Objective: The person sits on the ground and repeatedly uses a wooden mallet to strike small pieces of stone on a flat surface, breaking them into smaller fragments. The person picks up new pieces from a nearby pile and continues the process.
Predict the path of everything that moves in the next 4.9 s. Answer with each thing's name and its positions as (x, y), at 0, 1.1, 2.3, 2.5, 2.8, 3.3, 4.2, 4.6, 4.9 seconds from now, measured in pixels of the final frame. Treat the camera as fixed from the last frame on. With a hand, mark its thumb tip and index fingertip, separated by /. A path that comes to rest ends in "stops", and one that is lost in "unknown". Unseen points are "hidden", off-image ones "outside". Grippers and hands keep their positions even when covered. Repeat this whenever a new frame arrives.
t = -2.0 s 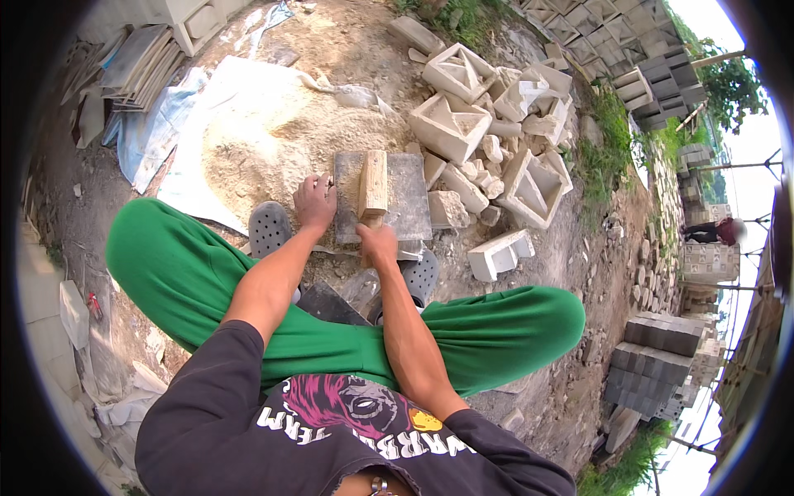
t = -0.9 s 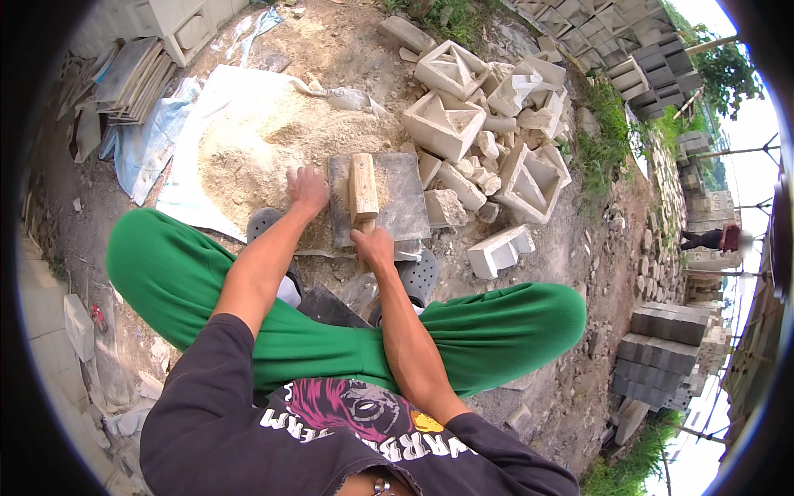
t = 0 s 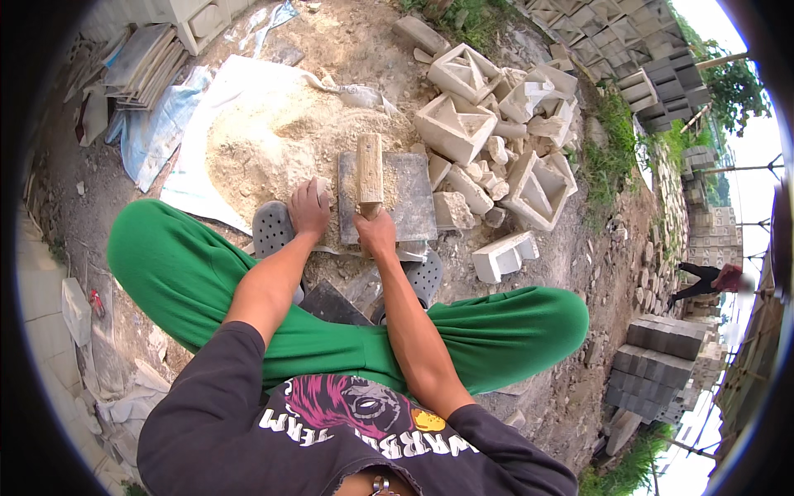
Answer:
wooden mallet: (370, 176) (392, 166) (411, 160) (414, 161) (391, 180) (385, 182) (419, 147) (390, 180) (423, 155)
small cream stone piece: (321, 186) (322, 188) (368, 187) (359, 182) stops
left hand: (325, 194)/(314, 178) (331, 195)/(313, 180) (360, 190)/(354, 185) (355, 191)/(349, 188) stops
right hand: (357, 215)/(368, 222) (370, 204)/(380, 207) (390, 203)/(398, 206) (382, 196)/(385, 203) (376, 218)/(385, 222) (372, 221)/(379, 226) (390, 189)/(399, 191) (374, 217)/(381, 221) (392, 192)/(394, 202)

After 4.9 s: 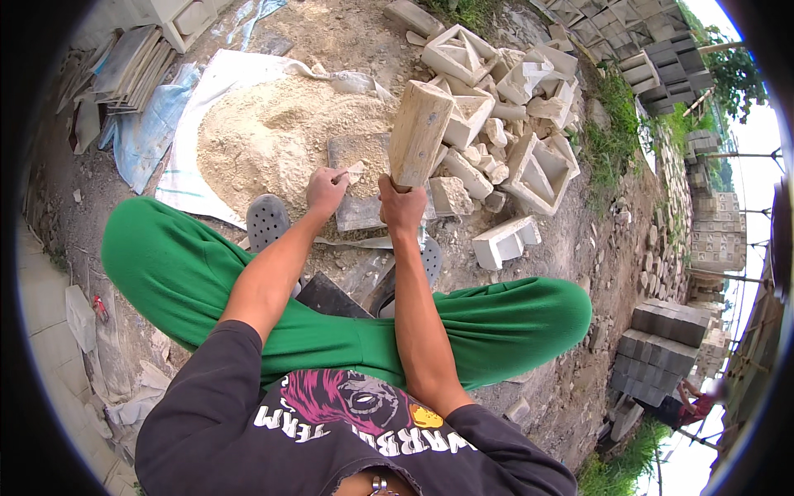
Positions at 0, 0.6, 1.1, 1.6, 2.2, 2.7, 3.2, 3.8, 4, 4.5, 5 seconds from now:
wooden mallet: (418, 139) (413, 135) (401, 140) (382, 163) (384, 169) (374, 174) (397, 165) (404, 138) (395, 149) (396, 147) (401, 174)
right hand: (386, 178)/(389, 189) (385, 177)/(390, 182) (379, 188)/(386, 195) (370, 207)/(380, 209) (369, 210)/(378, 216) (361, 213)/(369, 215) (376, 205)/(382, 209) (384, 185)/(393, 187) (368, 189)/(380, 191) (377, 189)/(393, 186) (376, 209)/(384, 211)

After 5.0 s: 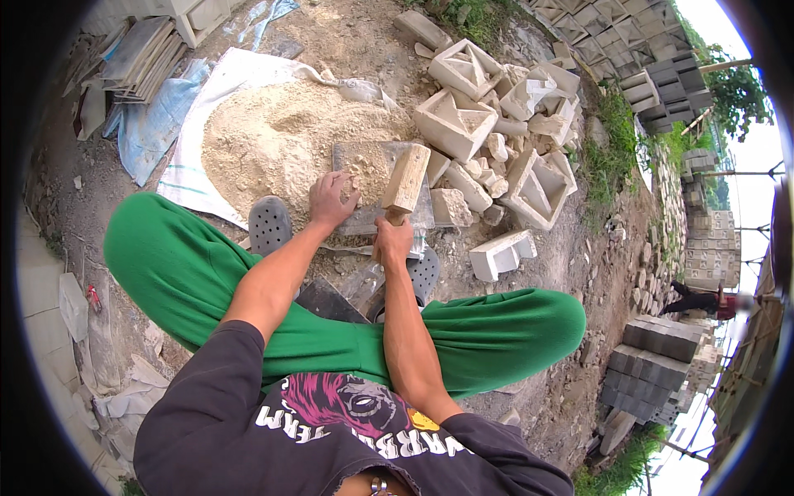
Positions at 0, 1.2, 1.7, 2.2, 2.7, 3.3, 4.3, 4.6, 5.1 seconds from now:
wooden mallet: (404, 185) (387, 184) (377, 175) (400, 165) (387, 181) (394, 185) (374, 182) (389, 186) (404, 196)
left hand: (357, 194)/(349, 180) (357, 186)/(361, 178) (336, 179)/(335, 170) (343, 192)/(340, 181) (355, 200)/(353, 190) (354, 196)/(353, 187) (349, 193)/(346, 183) (344, 192)/(342, 184) (332, 180)/(330, 175)
right hand: (378, 218)/(386, 220) (368, 221)/(378, 219) (362, 211)/(373, 210) (376, 203)/(387, 202) (374, 219)/(384, 218) (377, 222)/(383, 225) (364, 221)/(375, 219) (372, 221)/(377, 225) (379, 221)/(382, 226)

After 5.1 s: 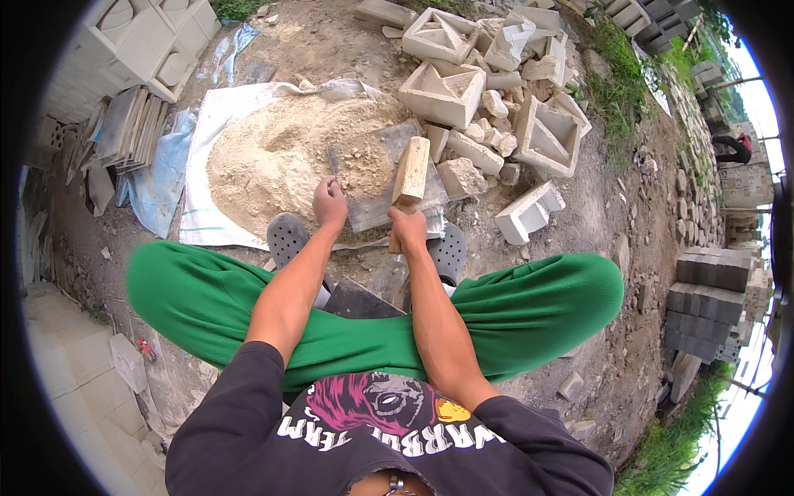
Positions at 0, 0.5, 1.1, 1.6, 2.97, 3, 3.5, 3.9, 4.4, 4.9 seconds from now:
wooden mallet: (409, 179) (399, 176) (400, 168) (434, 153) (412, 191) (411, 192) (409, 190) (403, 203) stops
flat gray square slab: (387, 177) (387, 177) (385, 176) (394, 157) (385, 171) (385, 172) (383, 169) (383, 176) stops
left hand: (337, 182)/(334, 178) (334, 211)/(327, 204) (337, 199)/(343, 214) (326, 166)/(329, 180) (366, 221)/(358, 229) (365, 221)/(356, 230) (367, 213)/(361, 218) (359, 225)/(352, 227) (346, 227)/(337, 206) (340, 199)/(329, 202)
right hand: (391, 210)/(396, 213) (378, 209)/(387, 211) (376, 200)/(385, 207) (404, 184)/(405, 190) (386, 222)/(387, 226) (386, 221)/(387, 226) (383, 223)/(387, 226) (383, 239)/(387, 241) stops

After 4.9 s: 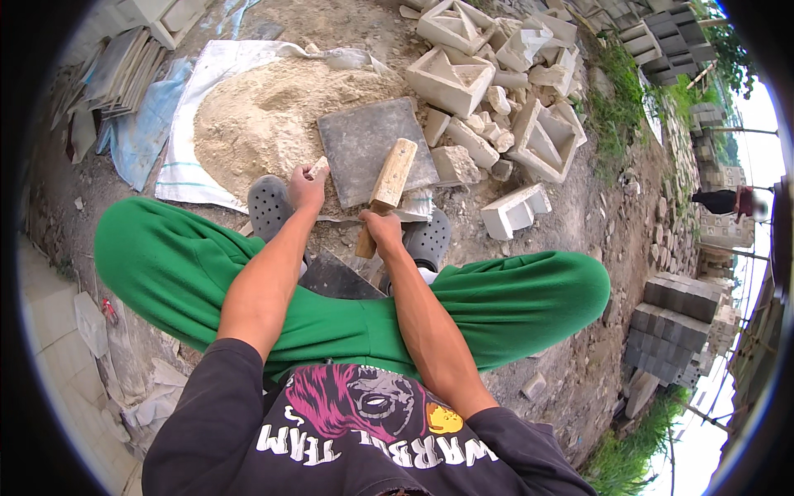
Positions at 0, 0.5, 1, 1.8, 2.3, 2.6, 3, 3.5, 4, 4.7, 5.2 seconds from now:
wooden mallet: (392, 181) (392, 173) (381, 143) (386, 120) (392, 118) (374, 142) (374, 144) (371, 144) (370, 142) (389, 110) (383, 114)
small beige stone chunk: (319, 167) (352, 155) (355, 156) (356, 157) (357, 158) (352, 158) stops
left hand: (328, 169)/(315, 171) (347, 161)/(342, 145) (349, 157)/(345, 147) (347, 160)/(340, 156) stops
right hand: (361, 215)/(366, 218) (369, 211)/(374, 211) (371, 186)/(379, 192) (374, 162)/(382, 167) (373, 160)/(380, 166) (372, 180)/(380, 186) (370, 183)/(376, 189) (371, 182)/(379, 186) (371, 182)/(382, 188) (371, 152)/(376, 162) (365, 160)/(374, 162)

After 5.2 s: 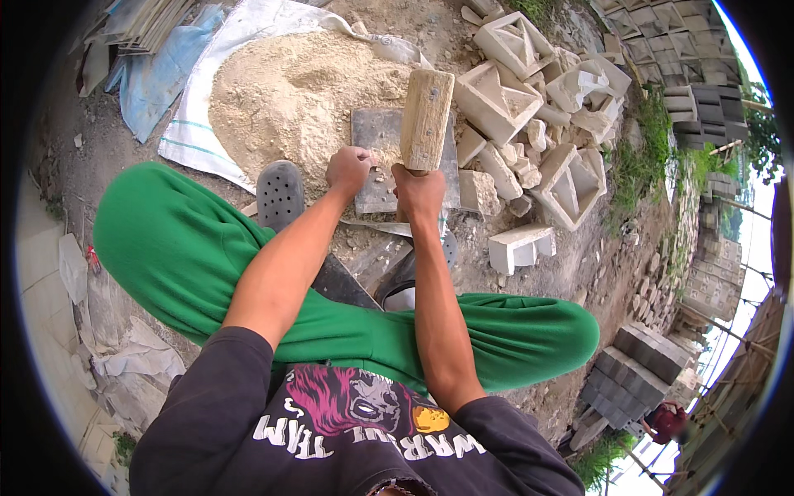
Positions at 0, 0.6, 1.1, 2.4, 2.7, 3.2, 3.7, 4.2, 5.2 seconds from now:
wooden mallet: (426, 126) (400, 147) (400, 148) (422, 127) (403, 135) (408, 132) (406, 131) (412, 131) (413, 151)
right hand: (395, 171)/(402, 173) (384, 186)/(390, 193) (386, 189)/(392, 194) (394, 166)/(397, 175) (388, 175)/(395, 184) (390, 172)/(395, 182) (390, 173)/(396, 180) (390, 174)/(393, 184) (393, 190)/(396, 196)

